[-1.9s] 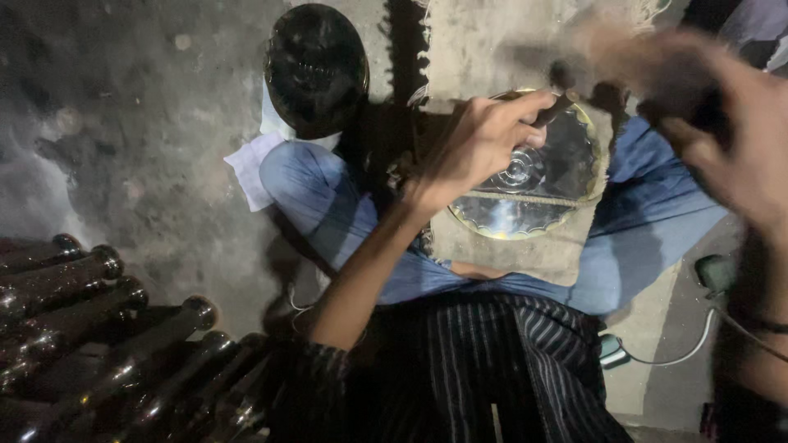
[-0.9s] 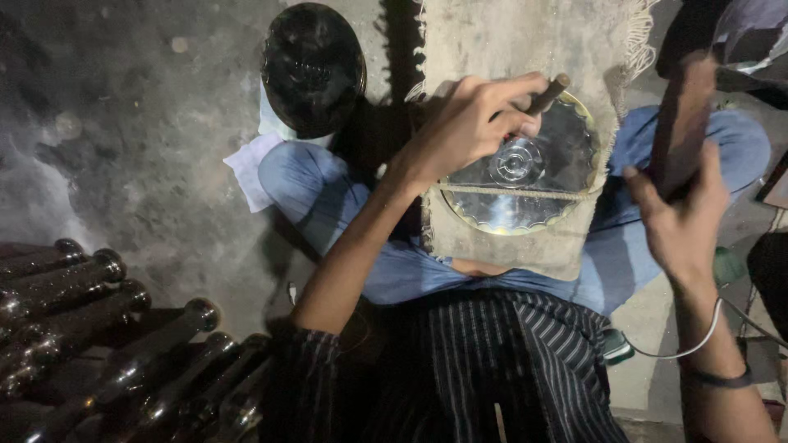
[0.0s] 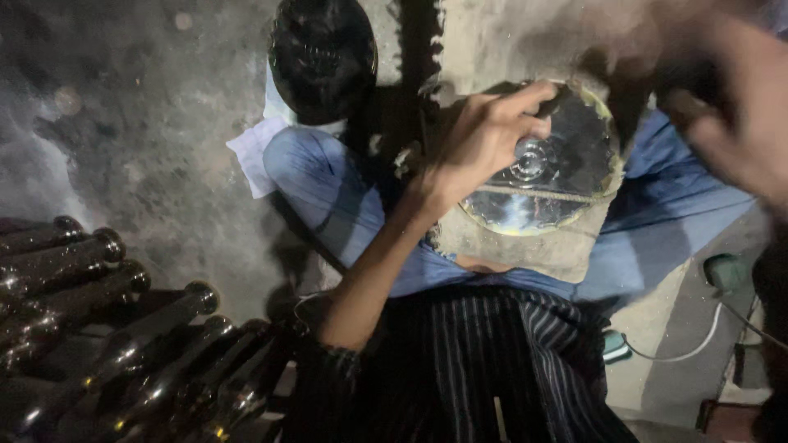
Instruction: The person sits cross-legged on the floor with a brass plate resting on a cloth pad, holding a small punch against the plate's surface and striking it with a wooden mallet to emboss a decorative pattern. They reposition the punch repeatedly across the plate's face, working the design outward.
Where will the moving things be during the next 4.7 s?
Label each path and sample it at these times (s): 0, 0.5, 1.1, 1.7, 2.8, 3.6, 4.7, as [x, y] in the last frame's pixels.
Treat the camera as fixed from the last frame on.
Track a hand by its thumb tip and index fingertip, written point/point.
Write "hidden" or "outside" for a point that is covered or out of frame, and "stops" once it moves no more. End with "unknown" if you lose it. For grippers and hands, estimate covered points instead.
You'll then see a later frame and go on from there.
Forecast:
small metal punch: [548, 103] [507, 111] [545, 114] [565, 150] [540, 108] [496, 125] [506, 120]
flat wooden mallet: [665, 59] [568, 35] [637, 88] [654, 179] [668, 36] [549, 71] [557, 47]
left hand: [529, 126]/[547, 90] [505, 130]/[510, 128] [519, 137]/[550, 94] [543, 145]/[588, 131] [507, 136]/[528, 99] [499, 133]/[504, 128] [502, 134]/[507, 132]
right hand: [678, 101]/[664, 57] [640, 51]/[594, 14] [708, 136]/[658, 57] [664, 203]/[666, 158] [695, 86]/[700, 44] [629, 79]/[597, 40] [627, 78]/[598, 50]

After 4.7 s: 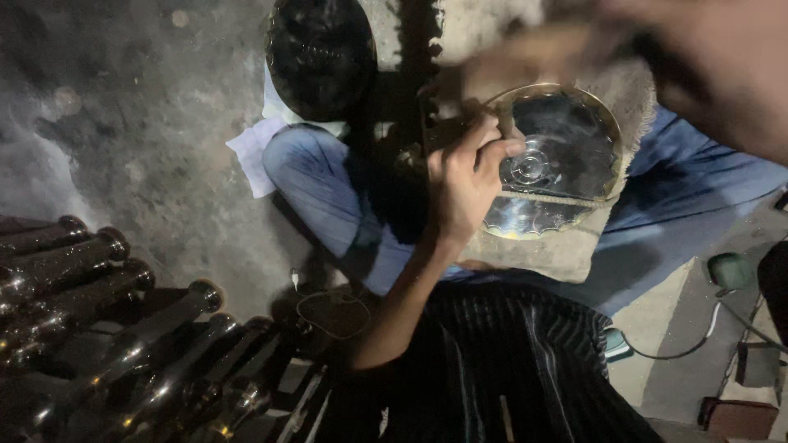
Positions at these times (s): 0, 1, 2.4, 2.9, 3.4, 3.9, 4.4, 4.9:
small metal punch: [507, 126] [581, 151] [439, 218] [517, 147] [538, 106] [556, 100] [534, 107] [498, 121]
flat wooden mallet: [560, 52] [650, 182] [670, 143] [754, 167] [768, 70] [720, 19] [606, 63] [563, 7]
left hand: [503, 140]/[508, 138] [545, 171]/[579, 145] [445, 236]/[441, 201] [523, 176]/[519, 125] [527, 121]/[533, 88] [516, 136]/[549, 90] [521, 127]/[531, 86] [510, 141]/[502, 133]
right hand: [633, 84]/[603, 56] [654, 216]/[673, 170] [616, 188]/[665, 158] [674, 200]/[727, 190] [663, 102]/[723, 55] [697, 80]/[743, 23] [685, 97]/[676, 22] [660, 66]/[647, 1]

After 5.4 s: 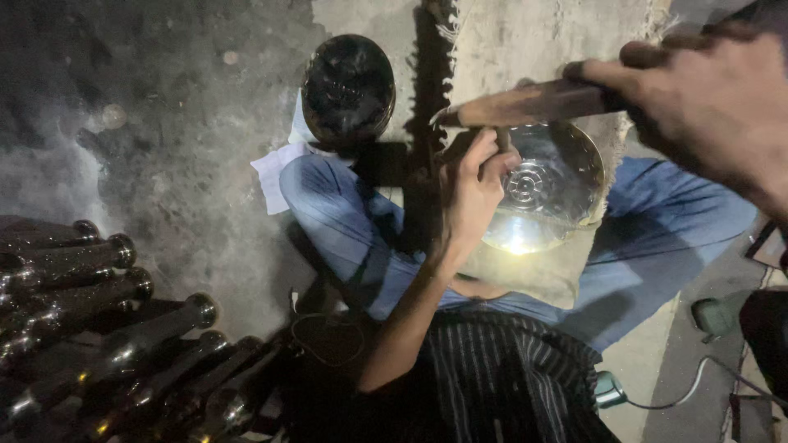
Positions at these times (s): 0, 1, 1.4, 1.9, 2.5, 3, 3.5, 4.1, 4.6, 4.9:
small metal punch: [504, 141] [546, 147] [560, 163] [568, 174] [513, 141] [511, 142] [485, 158] [487, 165] [498, 149] [515, 148]
flat wooden mallet: [548, 101] [623, 126] [623, 177] [623, 215] [653, 85] [567, 69] [506, 68] [516, 119] [540, 105] [560, 100]
left hand: [505, 155]/[506, 150] [532, 166]/[548, 135] [541, 179]/[569, 148] [529, 176]/[570, 154] [509, 154]/[509, 134] [504, 160]/[502, 132] [496, 166]/[492, 164] [496, 170]/[497, 166] [501, 165]/[501, 165] [507, 171]/[510, 145]
right hand: [636, 109]/[597, 58] [654, 175]/[669, 101] [636, 215]/[675, 164] [631, 254]/[660, 210] [631, 143]/[665, 89] [606, 115]/[607, 53] [595, 92]/[552, 59] [581, 104]/[535, 61] [613, 110]/[568, 64] [622, 137]/[599, 80]

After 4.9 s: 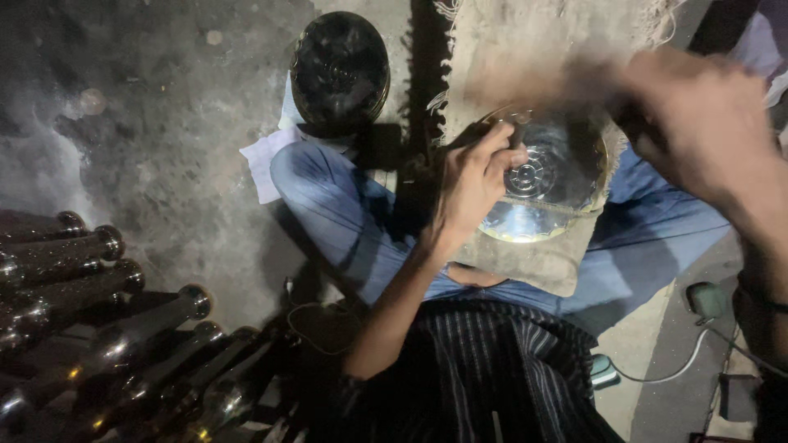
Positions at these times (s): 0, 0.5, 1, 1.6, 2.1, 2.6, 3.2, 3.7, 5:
small metal punch: [517, 134] [551, 141] [568, 178] [498, 144] [503, 143] [491, 150] [446, 143] [474, 116] [586, 178]
flat wooden mallet: [566, 84] [634, 126] [631, 215] [692, 80] [543, 105] [525, 107] [630, 90] [633, 99] [686, 205]
left hand: [508, 158]/[511, 131] [516, 166]/[548, 133] [536, 182]/[569, 163] [501, 156]/[503, 156] [498, 163]/[498, 140] [495, 159]/[494, 153] [462, 148]/[464, 147] [489, 133]/[480, 125] [557, 189]/[598, 166]
right hand: [630, 122]/[610, 62] [644, 169]/[672, 118] [622, 240]/[676, 203] [647, 133]/[698, 94] [593, 129]/[586, 62] [594, 101]/[553, 51] [620, 144]/[666, 93] [605, 162]/[647, 134] [638, 237]/[667, 214]

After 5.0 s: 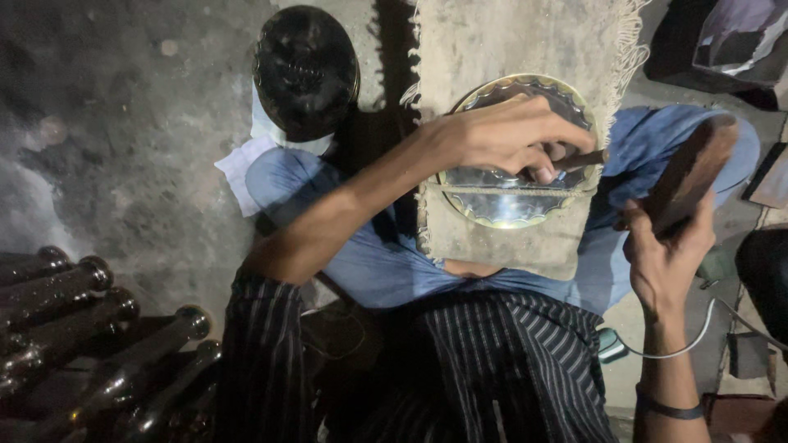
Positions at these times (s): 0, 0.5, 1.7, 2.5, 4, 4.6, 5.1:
small metal punch: [576, 161] [577, 168] [487, 148] [497, 142] [578, 153] [586, 162] [582, 165]
flat wooden mallet: [685, 178] [647, 182] [647, 58] [537, 74] [709, 172] [709, 189] [656, 174]
left hand: [547, 176]/[588, 147] [545, 181]/[587, 158] [501, 159]/[491, 148] [505, 154]/[498, 143] [552, 171]/[586, 142] [556, 172]/[595, 151] [546, 172]/[589, 145]
right hand: [636, 217]/[665, 190] [630, 202]/[661, 174] [634, 102]/[659, 44] [608, 101]/[572, 34] [642, 205]/[706, 174] [659, 196]/[720, 156] [650, 211]/[667, 157]

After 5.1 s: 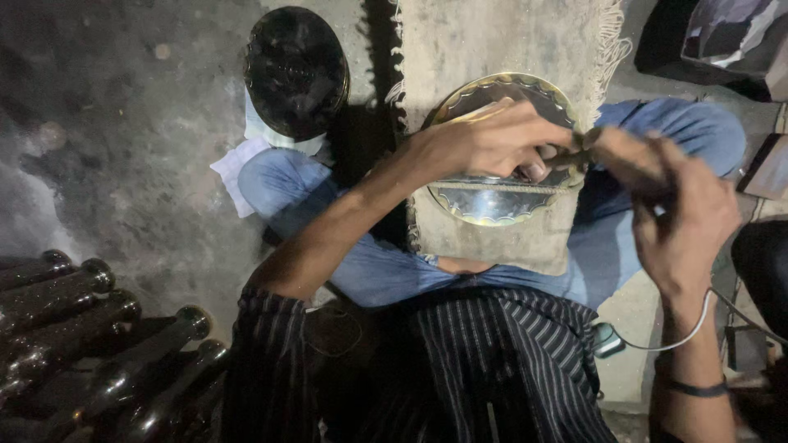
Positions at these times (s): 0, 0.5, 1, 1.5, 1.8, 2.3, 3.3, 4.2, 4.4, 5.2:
small metal punch: [566, 160] [543, 131] [486, 135] [479, 138] [482, 140] [508, 133] [579, 145] [566, 133] [545, 129] [486, 135]
flat wooden mallet: [640, 167] [633, 129] [602, 88] [535, 31] [515, 40] [577, 93] [678, 154] [711, 155] [708, 74] [579, 57]
left hand: [531, 167]/[573, 140] [521, 158]/[543, 122] [498, 151]/[490, 141] [490, 151]/[487, 149] [491, 152]/[492, 150] [506, 150]/[506, 124] [539, 163]/[580, 130] [537, 150]/[567, 114] [522, 155]/[539, 119] [501, 143]/[498, 137]
right hand: [636, 204]/[649, 150] [653, 185]/[654, 123] [606, 136]/[622, 72] [595, 54]/[581, 4] [586, 86]/[549, 32] [671, 125]/[596, 53] [630, 188]/[678, 151] [681, 153]/[720, 118] [672, 136]/[689, 91] [615, 97]/[593, 27]

